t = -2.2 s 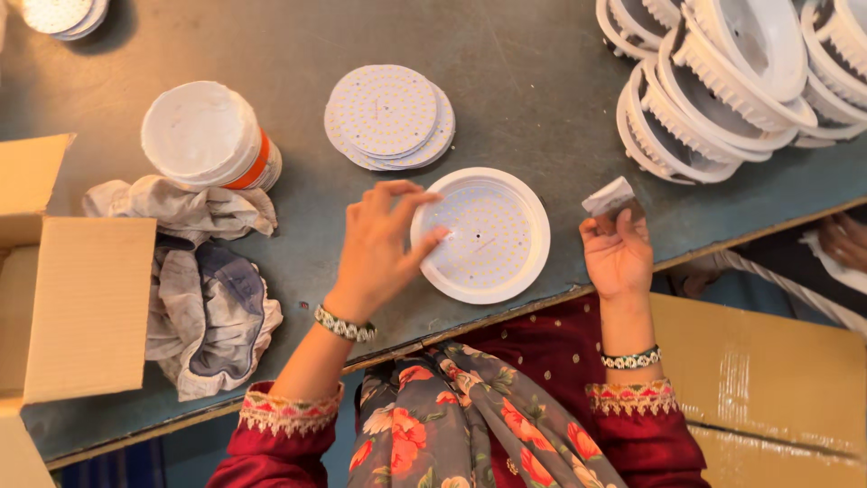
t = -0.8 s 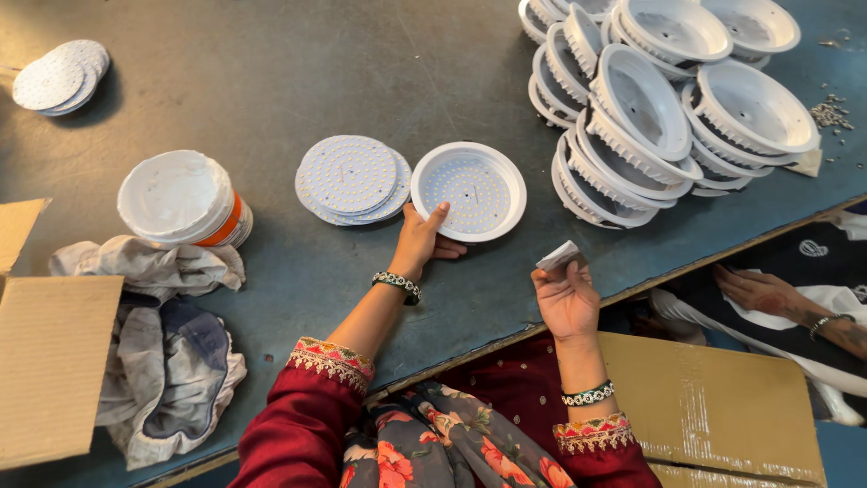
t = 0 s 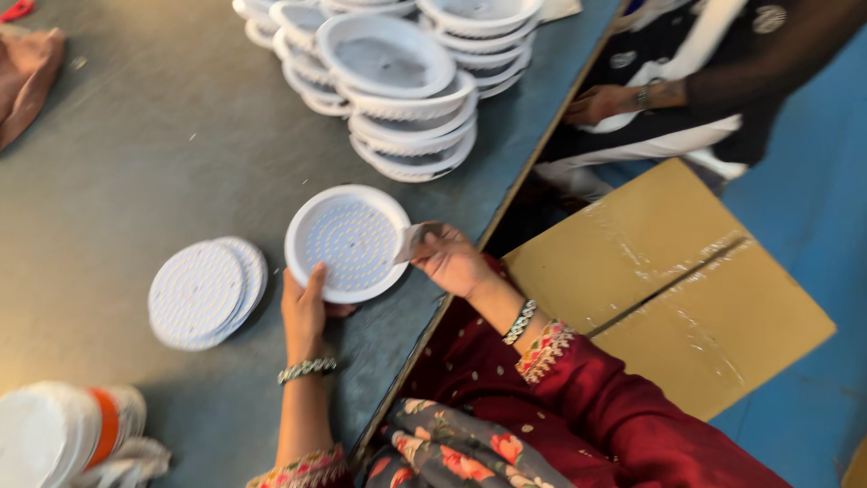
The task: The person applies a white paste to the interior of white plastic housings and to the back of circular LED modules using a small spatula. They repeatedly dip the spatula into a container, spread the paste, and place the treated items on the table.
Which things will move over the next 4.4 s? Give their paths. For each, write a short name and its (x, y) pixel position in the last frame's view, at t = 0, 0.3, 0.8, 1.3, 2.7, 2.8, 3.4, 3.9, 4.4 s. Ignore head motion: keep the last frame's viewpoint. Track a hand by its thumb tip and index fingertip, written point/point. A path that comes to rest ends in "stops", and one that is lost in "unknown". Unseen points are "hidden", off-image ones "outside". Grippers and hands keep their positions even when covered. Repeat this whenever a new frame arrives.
small metal spatula: (413, 243) (412, 247) (619, 204) (710, 273) (522, 183) (507, 162) (502, 116) (406, 129) (411, 218)
white housing fitted with LED module: (349, 244) (351, 246) (490, 269) (597, 292) (583, 287) stops
tall stack of white housings: (404, 98) (404, 98) (404, 98) (404, 98) (378, 124) (373, 126) (370, 121) (280, 161) outside
left hand: (317, 264)/(316, 264) (319, 265)/(318, 269) (451, 283)/(445, 275) (568, 307)/(545, 295) (342, 122)/(334, 132) (337, 129)/(334, 135) (330, 133)/(350, 126) (261, 166)/(279, 162) (45, 253)/(39, 265)
right hand: (431, 235)/(421, 228) (430, 239)/(422, 233) (634, 209)/(633, 198) (727, 275)/(724, 267) (534, 195)/(527, 183) (520, 175)/(515, 161) (510, 127)/(504, 102) (418, 136)/(407, 119) (422, 209)/(415, 203)

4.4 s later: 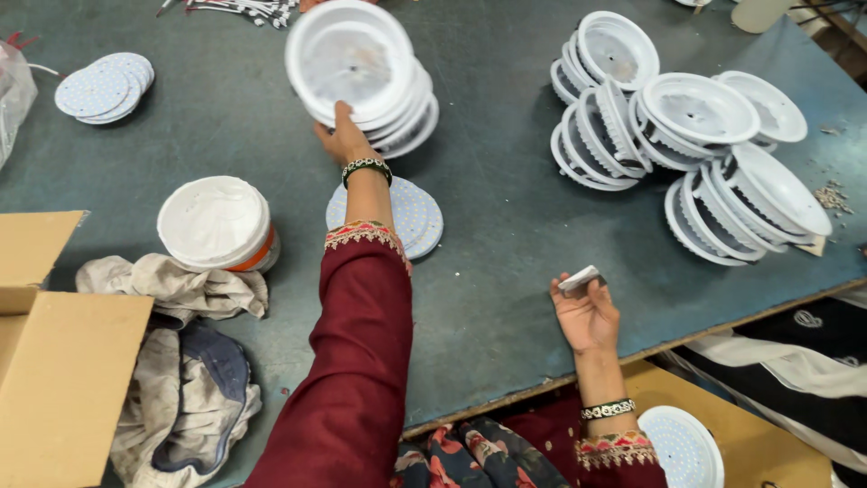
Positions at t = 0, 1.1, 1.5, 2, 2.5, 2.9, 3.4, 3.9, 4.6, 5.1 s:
small metal spatula: (580, 281) (601, 278) (630, 291) (631, 293) (623, 301) (630, 303) (717, 360) (727, 362) (757, 378) (729, 384)
tall stack of white housings: (360, 79) (350, 82) (309, 122) stops
stack of white housings: (599, 136) (599, 136) (635, 138) (599, 126) (467, 79) (466, 69) stops
stack of white housings: (745, 203) (745, 203) (745, 203) (745, 203) (745, 203) (745, 203) (771, 212) (748, 192) (768, 221) (690, 224)
left hand: (345, 106)/(328, 108) (383, 108)/(357, 113) (632, 123)/(564, 102) (557, 121)/(548, 115) (454, 101)/(424, 109) (603, 126)/(557, 94) (765, 246)/(818, 248) (750, 237)/(755, 233) (692, 252)/(706, 256) (607, 245)/(621, 250)
right hand: (595, 282)/(593, 273) (617, 287)/(616, 277) (644, 297)/(641, 289) (647, 297)/(645, 290) (641, 304)/(639, 296) (650, 309)/(648, 304) (724, 359)/(722, 343) (826, 283)/(811, 260) (757, 380)/(766, 373) (732, 387)/(740, 379)

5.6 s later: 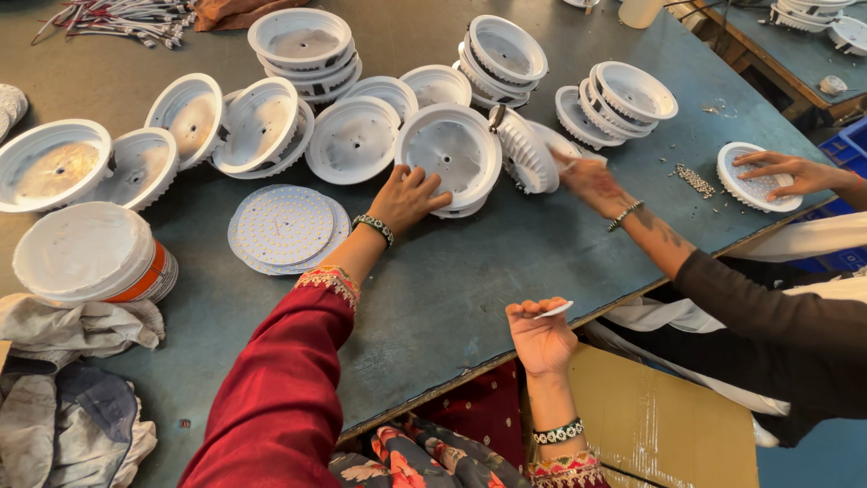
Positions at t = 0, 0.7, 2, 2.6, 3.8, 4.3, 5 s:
small metal spatula: (553, 310) (535, 296) (536, 301) (536, 302) (548, 304) (558, 299) (490, 195)
stack of white housings: (447, 160) (448, 115) (417, 67) stops
white round plastic housing: (522, 149) (522, 149) (490, 113) (439, 101) (438, 109) stops
white round plastic housing: (558, 149) (558, 149) (558, 149) (558, 149) (541, 132) (417, 275) (264, 346)
left hand: (432, 197)/(445, 196) (443, 150)/(450, 147) (500, 166)/(504, 160) (445, 150)/(452, 147) (495, 192)/(501, 178) (433, 321)/(446, 307) (354, 299)/(341, 264)
right hand: (562, 310)/(562, 306) (552, 296)/(548, 292) (557, 297)/(553, 297) (556, 299)/(554, 297) (568, 301)/(562, 299) (569, 302)/(560, 296) (511, 202)/(507, 198)

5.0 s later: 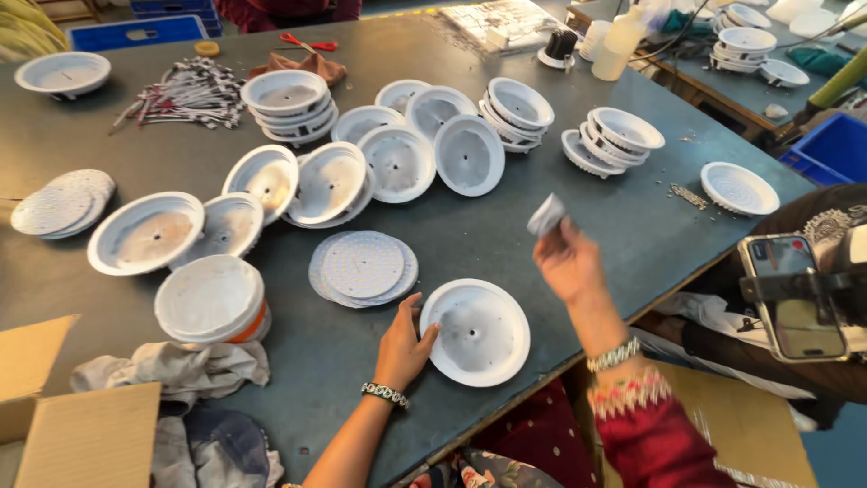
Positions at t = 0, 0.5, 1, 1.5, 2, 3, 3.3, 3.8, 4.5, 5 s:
small metal spatula: (547, 217) (358, 239) (315, 255) (274, 270) (235, 284) (227, 306) (228, 264) (372, 248) (447, 327) (462, 330)
white round plastic housing: (474, 332) (342, 388) (314, 368) (316, 359) (326, 363) (331, 365) (328, 366) (365, 336) (420, 329) (478, 302)
left hand: (438, 325)/(419, 295) (439, 325)/(429, 309) (442, 322)/(437, 307) (441, 323)/(437, 309) (442, 327)/(437, 313) (441, 330)/(440, 312) (440, 329)/(438, 313) (433, 327)/(432, 311) (421, 332)/(428, 323) (423, 322)/(426, 308)
right hand: (569, 221)/(563, 217) (373, 234)/(360, 225) (240, 284)/(243, 288) (228, 295)/(217, 320) (239, 272)/(230, 288) (238, 300)/(215, 302) (244, 261)/(228, 255) (398, 247)/(381, 233) (466, 339)/(448, 328) (471, 359)/(457, 339)

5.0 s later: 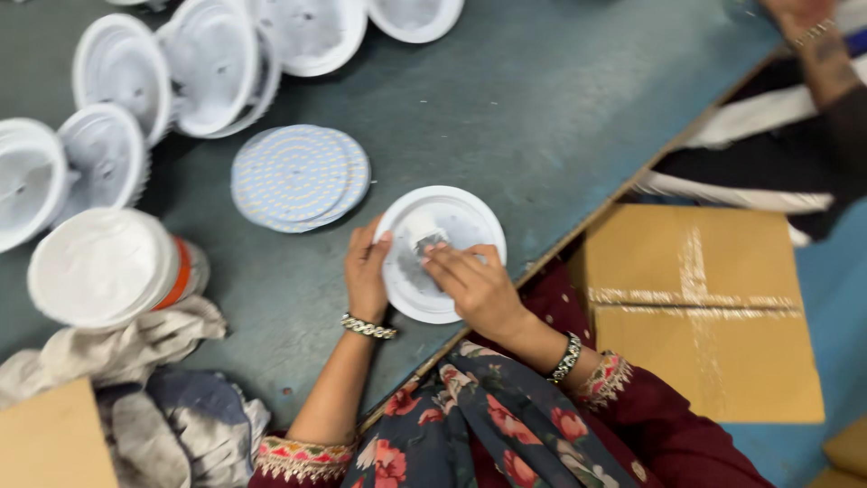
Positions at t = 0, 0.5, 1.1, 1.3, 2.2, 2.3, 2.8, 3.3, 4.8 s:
small metal spatula: (432, 247) (419, 233) (455, 263) (410, 226) (397, 276) (401, 285) (447, 251) (451, 287) (492, 261)
white round plastic housing: (439, 253) (432, 264) (423, 265) (420, 266) (410, 270) (414, 269) (417, 270) (414, 265) (412, 255)
left hand: (388, 237)/(389, 218) (383, 241)/(385, 223) (379, 236)/(382, 224) (379, 235)/(384, 224) (373, 241)/(382, 231) (374, 241)/(383, 231) (375, 241)/(382, 232) (381, 237)/(382, 228) (395, 279)/(382, 267)
right hand: (447, 277)/(428, 258) (436, 255)/(417, 242) (487, 273)/(459, 264) (435, 236)/(416, 229) (422, 298)/(393, 283) (436, 310)/(404, 296) (482, 255)/(455, 254) (481, 299)/(454, 291) (504, 261)/(494, 248)

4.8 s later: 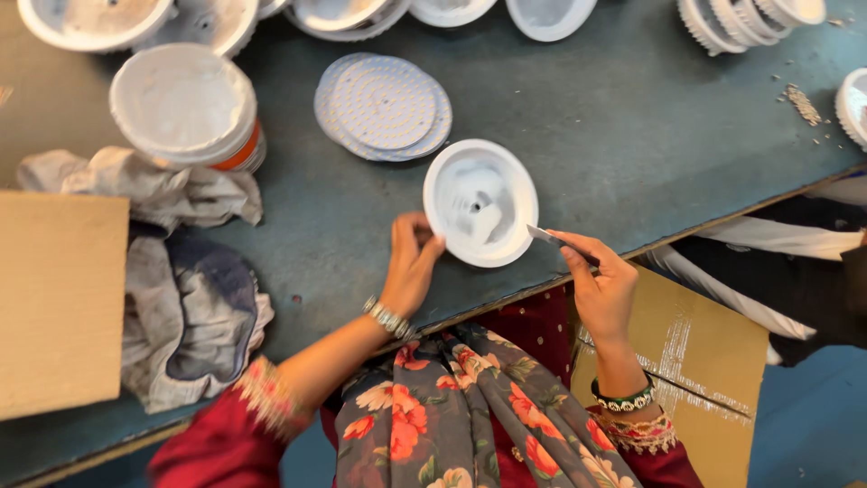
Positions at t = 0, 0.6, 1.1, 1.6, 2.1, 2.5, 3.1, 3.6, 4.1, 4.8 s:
small metal spatula: (549, 239) (487, 181) (498, 222) (489, 213) (532, 185) (534, 178) (381, 162) (361, 191) (221, 59) (207, 69)
white round plastic housing: (480, 203) (477, 193) (478, 196) (476, 192) (479, 184) stops
circular LED module: (383, 103) (383, 103) (383, 103) (383, 103) (383, 103) (357, 78) (344, 146) (317, 127) (320, 149) (308, 139)
left hand: (438, 227)/(428, 212) (440, 169)/(440, 152) (438, 170)/(437, 151) (437, 167)/(437, 150) (426, 139)/(401, 81) (414, 112)/(368, 29) (305, 155)/(333, 75) (315, 144)/(277, 73) (278, 141)/(353, 89) (289, 139)/(354, 81)
right hand: (560, 243)/(556, 228) (513, 186)/(493, 179) (524, 228)/(503, 218) (514, 222)/(493, 213) (543, 188)/(542, 173) (546, 184)/(539, 168) (406, 177)/(394, 158) (396, 215)/(379, 194) (287, 59)/(239, 43) (221, 34)/(206, 68)

